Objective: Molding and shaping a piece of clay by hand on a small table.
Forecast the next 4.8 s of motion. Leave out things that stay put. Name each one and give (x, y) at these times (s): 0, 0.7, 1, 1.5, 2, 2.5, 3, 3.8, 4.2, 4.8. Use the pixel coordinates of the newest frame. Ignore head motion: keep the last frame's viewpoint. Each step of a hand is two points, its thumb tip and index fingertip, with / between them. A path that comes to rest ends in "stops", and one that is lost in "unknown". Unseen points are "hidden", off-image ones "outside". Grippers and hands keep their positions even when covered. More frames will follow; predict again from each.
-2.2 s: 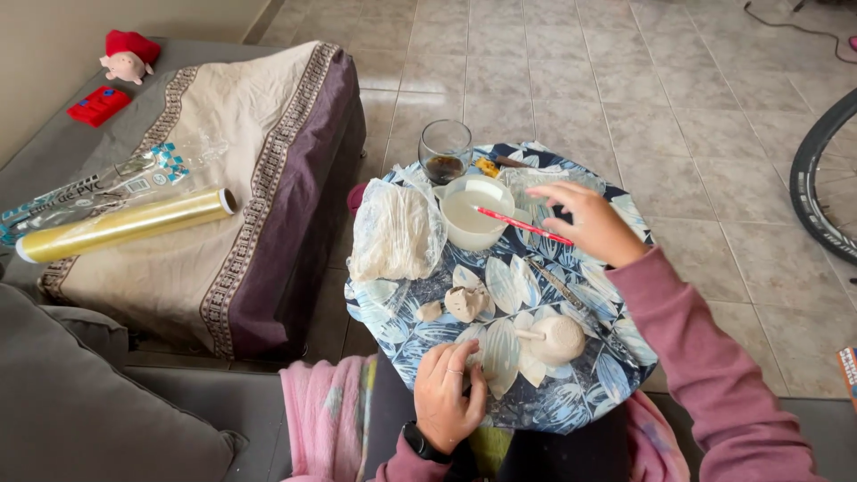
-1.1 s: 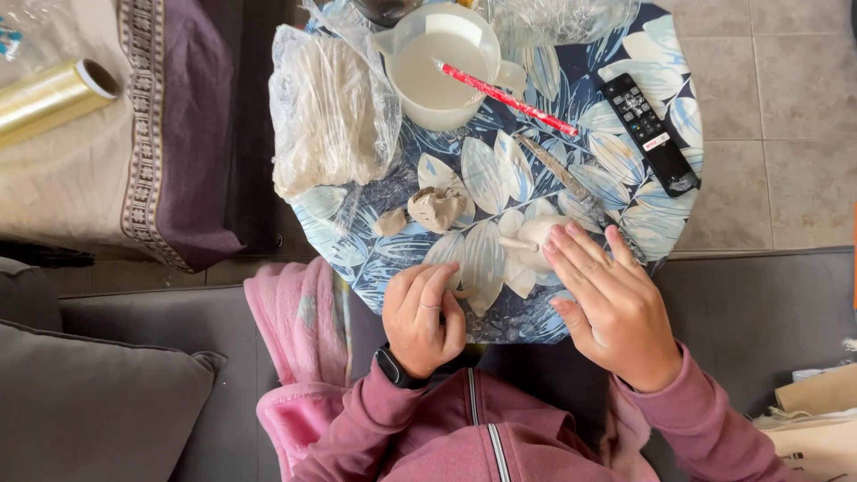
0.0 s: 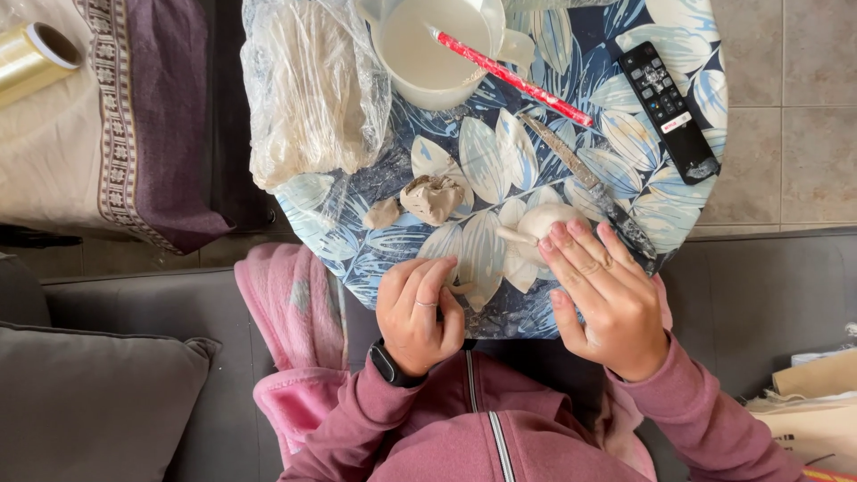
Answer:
clay-smeared table knife: (589, 185) (589, 185) (589, 185) (589, 185) (589, 185) (589, 185) (576, 179) (590, 255) (575, 256) (609, 249)
left hand: (441, 288)/(456, 254) (443, 297)/(457, 266) (449, 303)/(461, 270) (454, 306)/(458, 270) (450, 302)/(459, 264) (451, 302)/(458, 262) (452, 305)/(454, 268) (532, 296)/(540, 256) (568, 271)/(549, 225) (571, 273)/(555, 216)
right hand: (553, 288)/(537, 241) (656, 327)/(621, 233) (539, 356)/(542, 237) (546, 331)/(534, 247) (545, 355)/(541, 238) (553, 354)/(536, 243) (601, 226)/(622, 202) (618, 297)/(613, 262) (617, 312)/(597, 280) (638, 302)/(629, 266)

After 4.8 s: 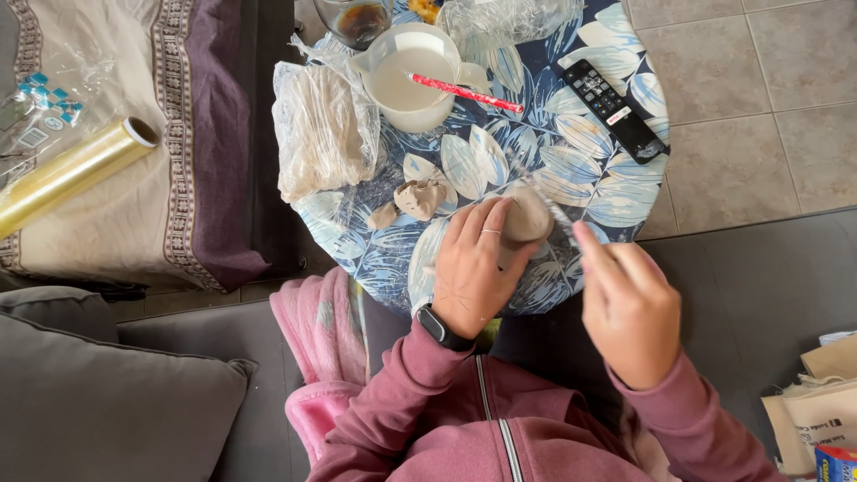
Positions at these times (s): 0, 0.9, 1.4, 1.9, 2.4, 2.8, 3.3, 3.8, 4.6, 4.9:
rounded clay pot piece: (525, 214) (531, 219) (528, 216) (526, 211) (531, 218) (533, 217) (497, 199) (444, 201) (495, 211) (488, 210)
clay-smeared table knife: (556, 213) (569, 195) (571, 205) (567, 203) stops
left hand: (536, 245)/(507, 193) (540, 239)/(537, 188) (539, 232)/(533, 188) (534, 239)/(526, 185) (533, 241)/(540, 184) (535, 239)/(537, 180) (509, 216)/(493, 170) (397, 194)/(432, 163) (501, 236)/(485, 167) (535, 252)/(497, 169)
right hand: (590, 256)/(572, 223) (593, 238)/(589, 208) (593, 246)/(589, 218) (589, 245)/(587, 218) (588, 245)/(585, 215) (589, 244)/(585, 215) (588, 241)/(586, 216) (589, 242)/(589, 216) (588, 244)/(587, 217) (592, 241)/(593, 214)

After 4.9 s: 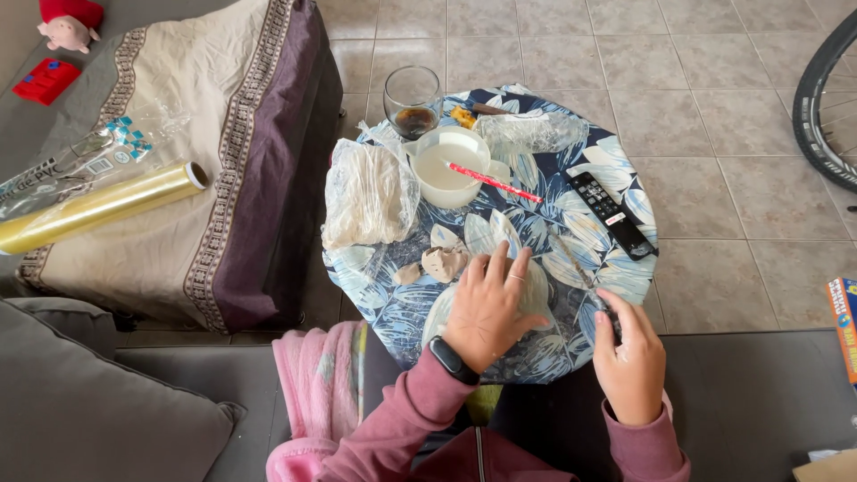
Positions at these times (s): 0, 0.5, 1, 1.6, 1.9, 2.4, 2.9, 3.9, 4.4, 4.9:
clay-smeared table knife: (581, 276) (565, 289) (530, 289) (518, 282) (518, 285) (521, 290) (523, 297) (514, 290) (507, 296) (517, 303)
left hand: (548, 321)/(522, 244) (510, 303)/(496, 265) (510, 300)/(492, 266) (508, 298)/(483, 243) (505, 294)/(486, 257) (519, 319)/(493, 245) (528, 304)/(490, 256) (502, 274)/(487, 251) (508, 267)/(480, 260) (514, 312)/(494, 275)
right hand: (600, 317)/(601, 293) (589, 345)/(579, 301) (568, 344)/(551, 307) (570, 341)/(544, 301) (575, 352)/(541, 303) (574, 356)/(541, 306) (574, 367)/(541, 312) (564, 355)/(532, 303) (551, 354)/(519, 308) (553, 338)/(529, 302)

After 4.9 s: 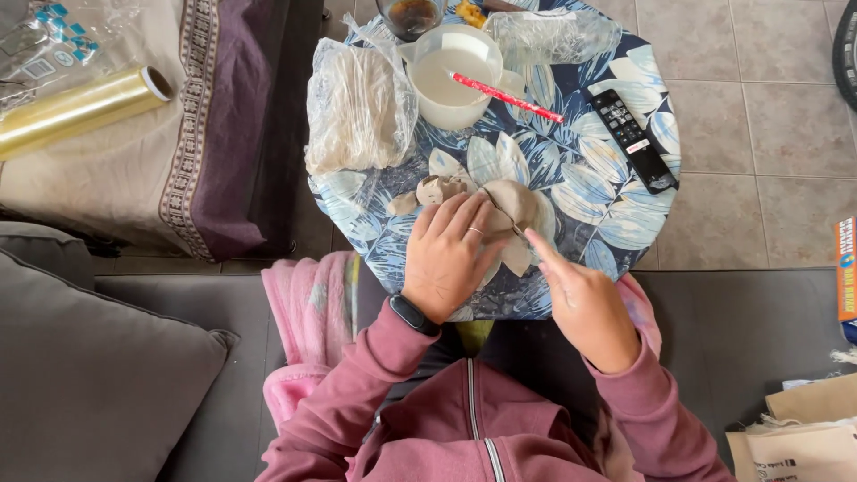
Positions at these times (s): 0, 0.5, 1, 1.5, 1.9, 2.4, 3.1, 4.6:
rounded clay pot piece: (506, 210) (500, 208) (484, 226) (484, 226) (484, 226) (484, 226) (510, 237) (469, 223)
clay-smeared table knife: (514, 226) (515, 221) (566, 192) (554, 168) stops
rough clay lump: (441, 191) (441, 191) (441, 191) (441, 191) (447, 185) (450, 183) (475, 190) hidden
small clay scrap: (402, 204) (402, 204) (411, 198) (421, 191) (430, 186) hidden hidden hidden
left hand: (510, 237)/(490, 196) (499, 234)/(487, 208) (461, 223)/(430, 166) (404, 222)/(403, 207) (436, 198)/(429, 175) (448, 197)/(438, 181) (496, 277)/(498, 197) (435, 268)/(435, 257)
right hand: (549, 264)/(526, 226) (561, 258)/(534, 226) (597, 244)/(586, 209) (477, 248)/(491, 168) (438, 214)/(435, 163) (463, 191)/(450, 181) (484, 249)/(494, 161) (471, 239)/(453, 189)

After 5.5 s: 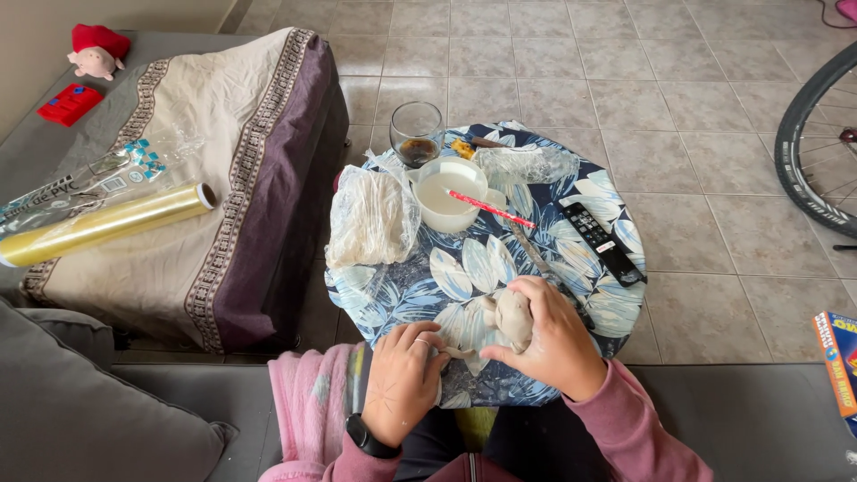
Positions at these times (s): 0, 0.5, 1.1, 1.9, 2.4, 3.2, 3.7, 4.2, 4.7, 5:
rounded clay pot piece: (512, 319) (500, 316) (515, 331) (528, 299) (455, 353) (484, 367) (525, 336) (525, 326) (545, 384) (508, 374)
small clay coil: (458, 352) hidden hidden (439, 315) (435, 314) hidden hidden hidden hidden hidden
left hand: (446, 357)/(440, 348) (464, 334)/(456, 326) (477, 339)/(473, 320) (419, 312)/(439, 305) (407, 310)/(445, 289) (451, 319)/(458, 350) (510, 338)/(519, 285) (504, 333)/(463, 266) (515, 379)/(495, 303) (452, 346)/(464, 276)
right hand: (478, 355)/(510, 285) (486, 333)/(497, 293) (509, 348)/(507, 310) (504, 328)/(511, 272) (479, 376)/(452, 288) (515, 331)/(473, 292) (580, 324)/(535, 274) (580, 303)/(535, 264) (585, 323)/(584, 353) (558, 336)/(532, 290)

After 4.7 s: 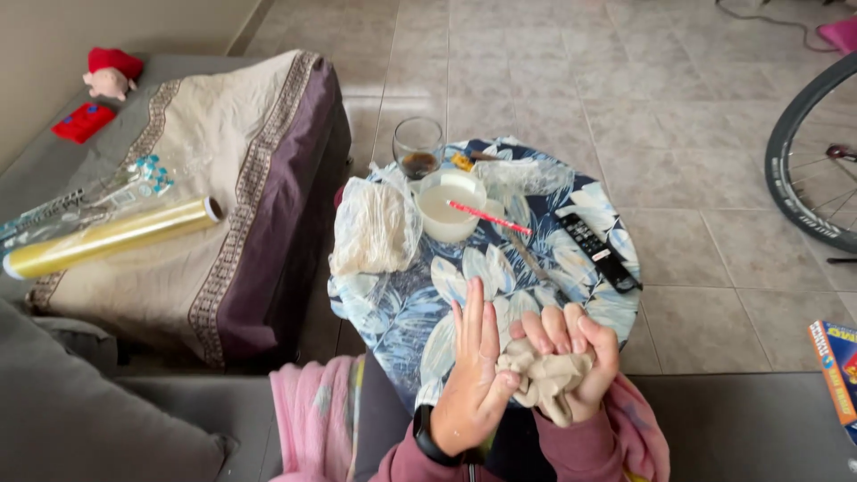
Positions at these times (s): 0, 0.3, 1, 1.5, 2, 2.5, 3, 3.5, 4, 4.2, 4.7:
rounded clay pot piece: (546, 378) (509, 365) (505, 408) (489, 373) (511, 368) (523, 389) (487, 335) (457, 334) (505, 335) (525, 322) (487, 334)
left hand: (517, 371)/(497, 300) (457, 340)/(467, 277) (487, 401)/(496, 412) (517, 414)/(499, 318) (521, 382)/(423, 283) (555, 412)/(451, 296) (470, 356)/(457, 300) (425, 326)/(442, 289) (486, 406)/(515, 314) (431, 361)/(467, 303) (414, 328)/(450, 279)
right hand: (583, 321)/(583, 349) (557, 330)/(532, 287) (545, 381)/(536, 287) (507, 311)/(446, 320) (567, 323)/(513, 339) (551, 358)/(507, 370) (510, 370)/(500, 309) (540, 378)/(518, 315) (527, 302)/(497, 293) (564, 294)/(534, 292) (536, 289)/(491, 308)

